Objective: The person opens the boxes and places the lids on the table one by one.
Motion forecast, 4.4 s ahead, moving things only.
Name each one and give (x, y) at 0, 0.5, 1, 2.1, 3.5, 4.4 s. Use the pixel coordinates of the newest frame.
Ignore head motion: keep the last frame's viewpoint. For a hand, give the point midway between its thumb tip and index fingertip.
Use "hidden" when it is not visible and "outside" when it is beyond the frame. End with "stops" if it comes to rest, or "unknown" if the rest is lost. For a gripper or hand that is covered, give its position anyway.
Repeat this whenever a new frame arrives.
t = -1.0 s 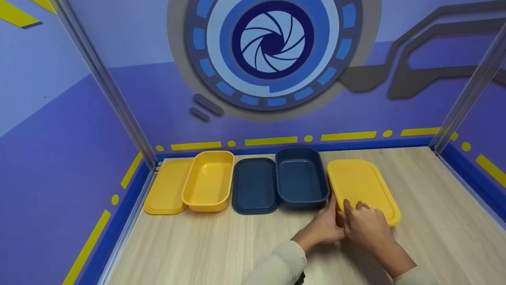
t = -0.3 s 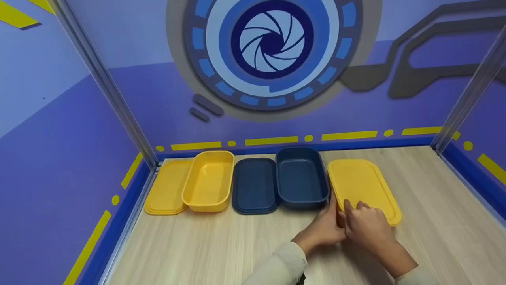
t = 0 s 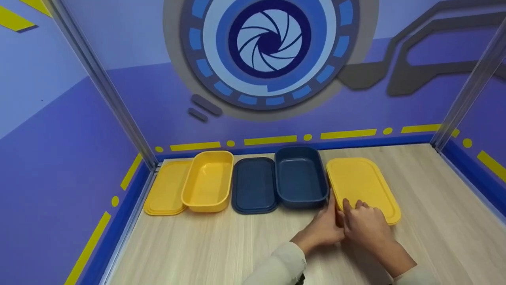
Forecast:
yellow plastic lid: (362, 187) (363, 188) (363, 186) (366, 174) (403, 178) (408, 188)
yellow plastic box: hidden hidden (338, 202) (349, 195) (361, 194) (361, 195)
right hand: (344, 210) (345, 209) (348, 205) (366, 195) (428, 191) (435, 219)

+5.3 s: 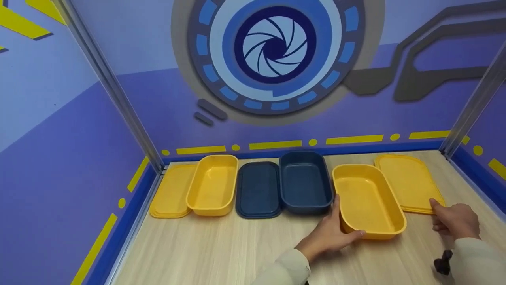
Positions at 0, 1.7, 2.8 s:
yellow plastic box: (368, 201) (367, 201) (359, 190)
left hand: (353, 212) (351, 214) (310, 236)
right hand: (435, 214) (405, 217) (374, 207)

